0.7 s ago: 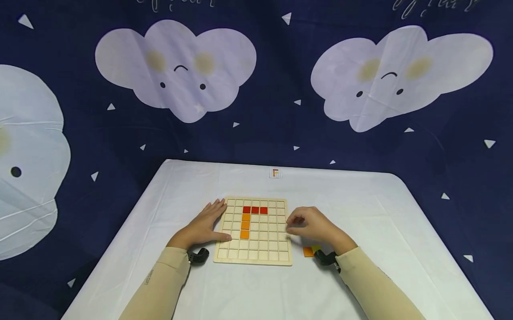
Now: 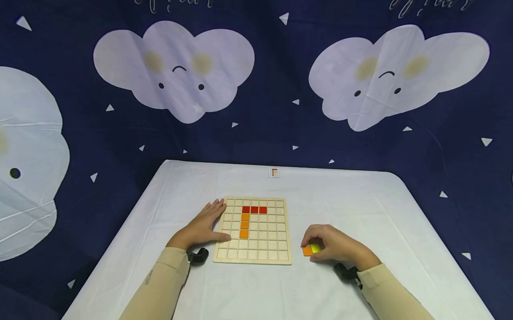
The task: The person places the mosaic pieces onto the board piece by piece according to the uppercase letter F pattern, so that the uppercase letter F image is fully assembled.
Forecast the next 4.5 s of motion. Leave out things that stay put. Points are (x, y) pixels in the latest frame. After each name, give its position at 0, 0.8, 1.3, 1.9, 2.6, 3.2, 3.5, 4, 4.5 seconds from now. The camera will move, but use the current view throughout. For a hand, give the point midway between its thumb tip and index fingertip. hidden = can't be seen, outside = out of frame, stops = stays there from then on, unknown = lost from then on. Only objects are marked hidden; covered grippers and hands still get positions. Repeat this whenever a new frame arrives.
orange square tile: (307, 251) (307, 248) (295, 237) (257, 243) (242, 244) stops
right hand: (308, 254) (308, 249) (294, 238) (256, 244) (241, 246) (256, 238) (274, 233) (258, 252) (260, 248)

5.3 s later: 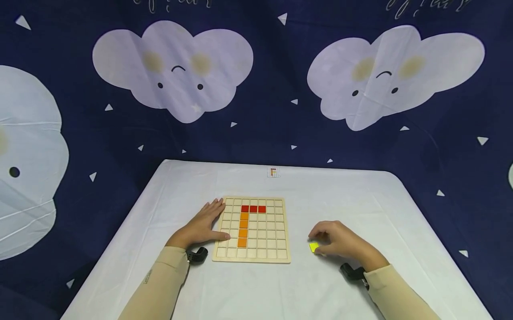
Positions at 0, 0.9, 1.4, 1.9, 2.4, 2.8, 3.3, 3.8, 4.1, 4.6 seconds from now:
yellow square tile: (314, 247) (314, 247) (304, 239) (283, 227) (266, 224) (257, 223) (253, 224) stops
right hand: (313, 247) (315, 248) (305, 241) (284, 228) (267, 226) (257, 225) (253, 226) (258, 226) (278, 219) (316, 220)

